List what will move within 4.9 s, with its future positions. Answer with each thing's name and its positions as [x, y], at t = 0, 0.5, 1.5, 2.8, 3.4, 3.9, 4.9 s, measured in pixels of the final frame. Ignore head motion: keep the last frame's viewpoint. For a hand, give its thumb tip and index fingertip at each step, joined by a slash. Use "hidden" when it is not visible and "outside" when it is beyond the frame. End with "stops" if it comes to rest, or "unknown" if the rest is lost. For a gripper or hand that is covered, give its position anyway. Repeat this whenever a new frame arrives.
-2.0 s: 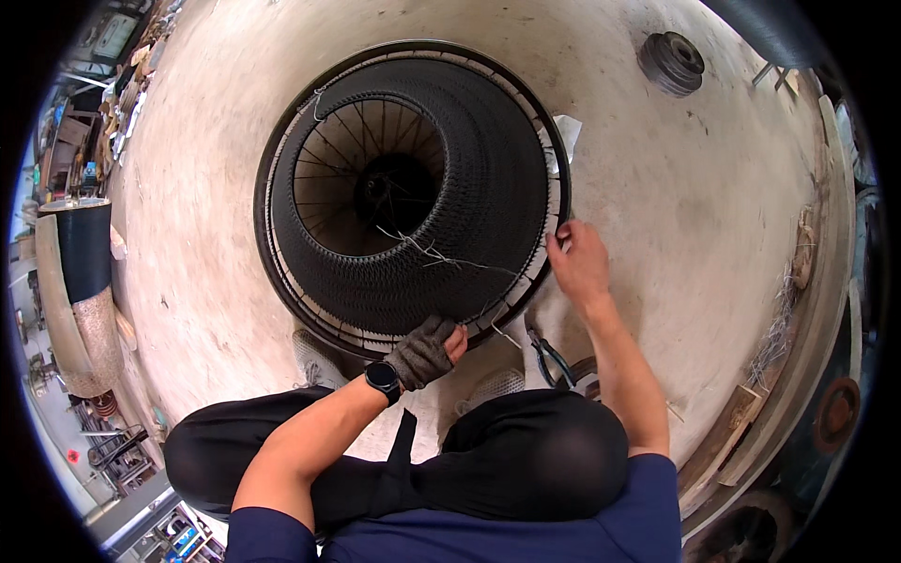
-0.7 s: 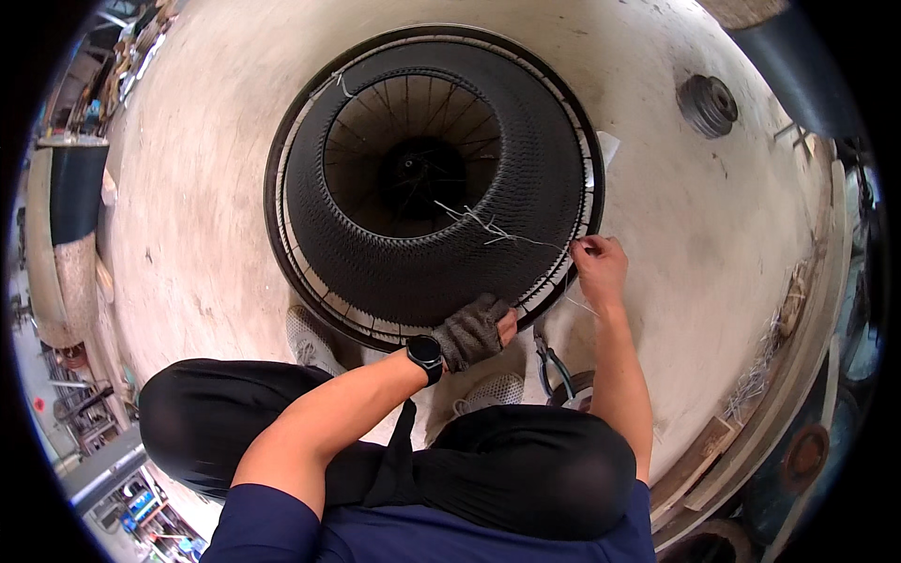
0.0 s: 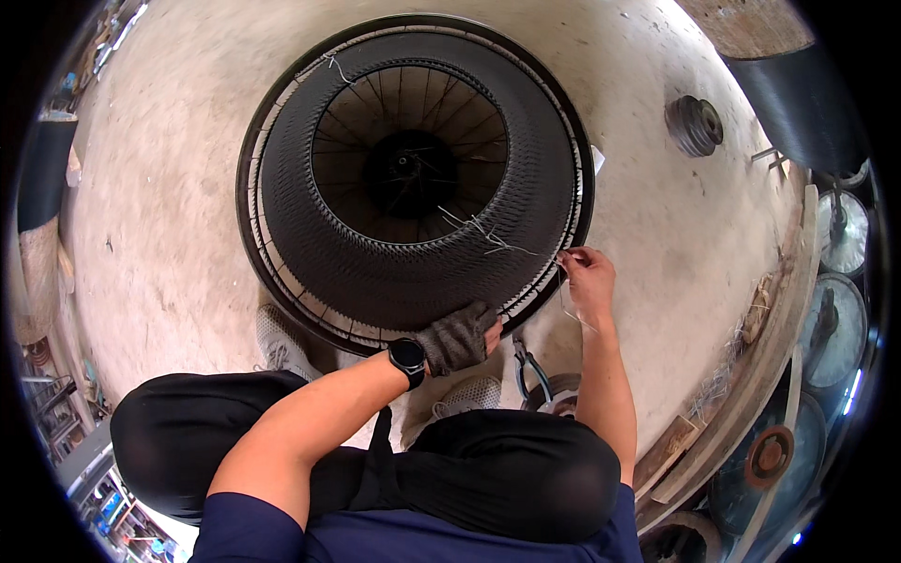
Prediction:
bent piece of silver tie wire: [562, 286] [557, 280] [511, 289] [511, 292] [521, 299] stops
left hand: [481, 345]/[493, 329] [476, 342]/[493, 325] [465, 334]/[483, 315] [470, 333]/[484, 323] [482, 325]/[492, 312] [489, 322]/[505, 302] [504, 294]/[516, 279]
right hand: [562, 254]/[563, 254] [557, 254]/[560, 252] [554, 282]/[558, 275] [505, 296]/[512, 293] [512, 304]/[519, 306] [520, 299]/[531, 292] [514, 293]/[517, 288]

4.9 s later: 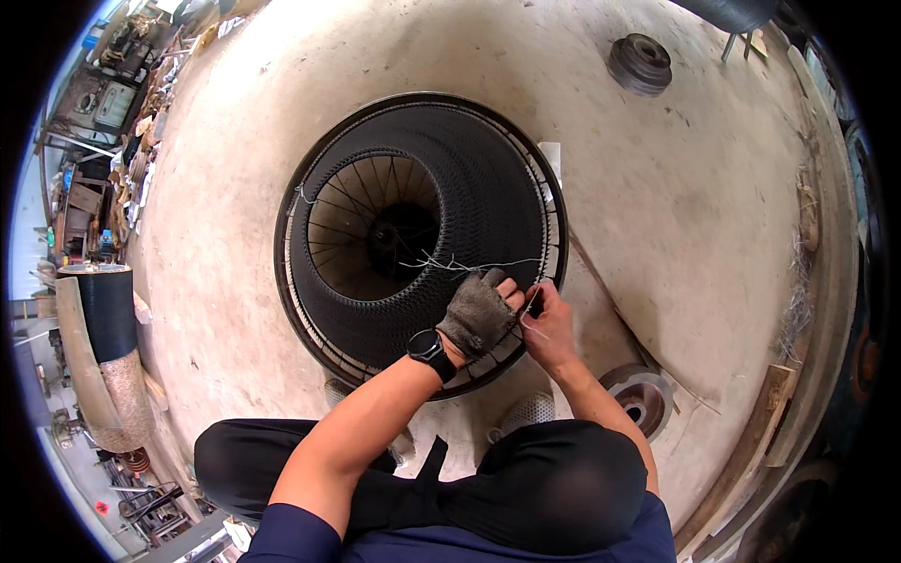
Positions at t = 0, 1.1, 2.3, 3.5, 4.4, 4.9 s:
pliers with black and green handles: [585, 375] [585, 375] [585, 375] [619, 335] [556, 302] [548, 299]
bent piece of silver tie wire: [528, 305] [524, 294] [508, 334] [536, 320] [528, 312] [525, 306]
left hand: [510, 311]/[517, 293] [503, 307]/[502, 302] [533, 303]/[540, 295] [563, 345]/[561, 309] [422, 240]/[396, 219] [435, 248]/[414, 230]
right hand: [524, 307]/[525, 302] [537, 307]/[534, 300] [520, 324]/[514, 331] [603, 363]/[621, 358] [587, 306]/[574, 284] [583, 291]/[558, 272]

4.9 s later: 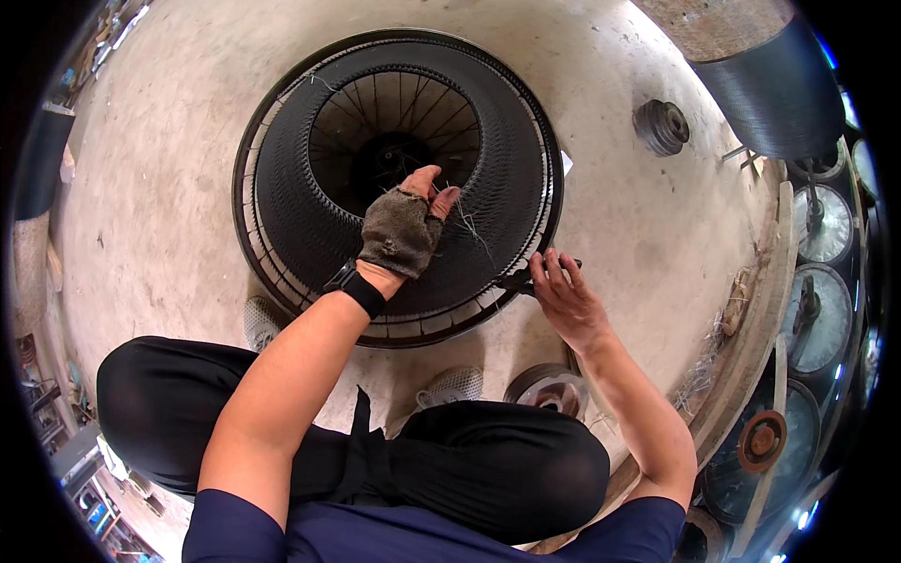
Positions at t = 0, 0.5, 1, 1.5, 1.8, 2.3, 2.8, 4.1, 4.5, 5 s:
pliers with black and green handles: [524, 281] [526, 294] [523, 301] [527, 318] [527, 291] [530, 282] [531, 289] [521, 312] [524, 313] [524, 302]
left hand: [453, 193]/[436, 166] [457, 194]/[434, 162] [533, 303]/[531, 328] [519, 292]/[520, 321] [508, 296]/[515, 324] [506, 303]/[510, 329] [508, 306]/[512, 332] [519, 290]/[532, 310] [529, 299]/[542, 320] [533, 300]/[545, 320]
right hand: [556, 286]/[543, 262] [547, 318]/[546, 312] [536, 322]/[528, 325] [550, 345]/[544, 338] [556, 306]/[560, 283] [560, 297]/[558, 263] [556, 307]/[559, 301] [534, 349]/[543, 308] [536, 341]/[522, 337] [548, 337]/[555, 303]

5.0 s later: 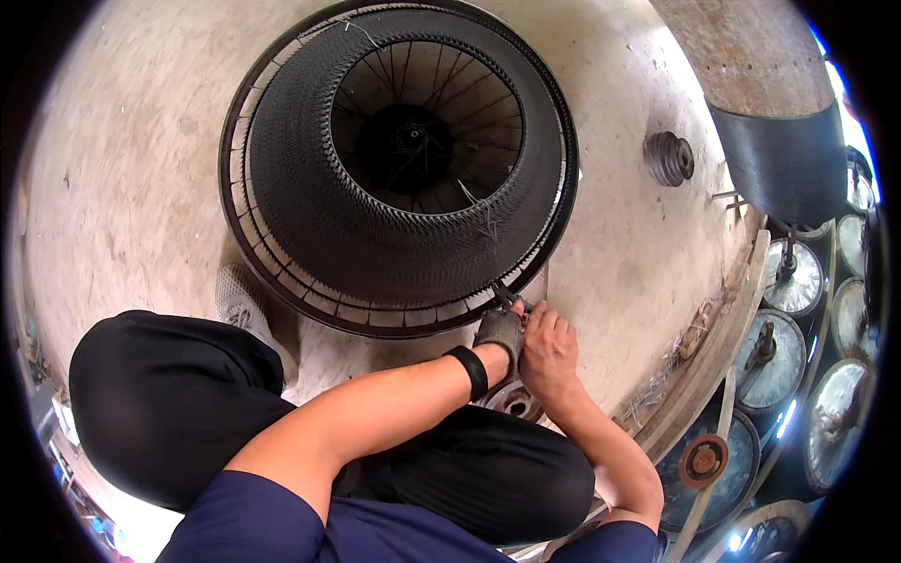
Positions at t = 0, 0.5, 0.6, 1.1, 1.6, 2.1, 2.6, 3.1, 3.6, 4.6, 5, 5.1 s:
pliers with black and green handles: [511, 303] [509, 317] [510, 319] [508, 311] [517, 314] [512, 319] [539, 345] [519, 346] [516, 331] stops
bent piece of silver tie wire: [496, 283] [499, 281] [499, 282] [490, 283] [491, 283] [491, 288] [475, 291] [459, 293] [459, 293] [445, 300] [453, 317] [460, 327]
left hand: [520, 301]/[527, 322] [518, 313]/[516, 332] [518, 313]/[515, 333] [521, 302]/[518, 327] [525, 297]/[527, 322] [521, 308]/[515, 336] [517, 261]/[507, 228] [434, 250]/[403, 202] [424, 238]/[400, 198] [412, 225]/[389, 185] [435, 206]/[386, 168] [438, 196]/[377, 153]
right hand: [533, 341]/[544, 310] [523, 350]/[501, 337] [521, 348]/[499, 337] [517, 350]/[529, 323] [531, 341]/[530, 325] [524, 345]/[522, 337] [540, 377]/[527, 348] [489, 358]/[502, 343] [471, 371]/[483, 359] [477, 327]/[472, 276] [510, 350]/[490, 283] [530, 366]/[503, 292]

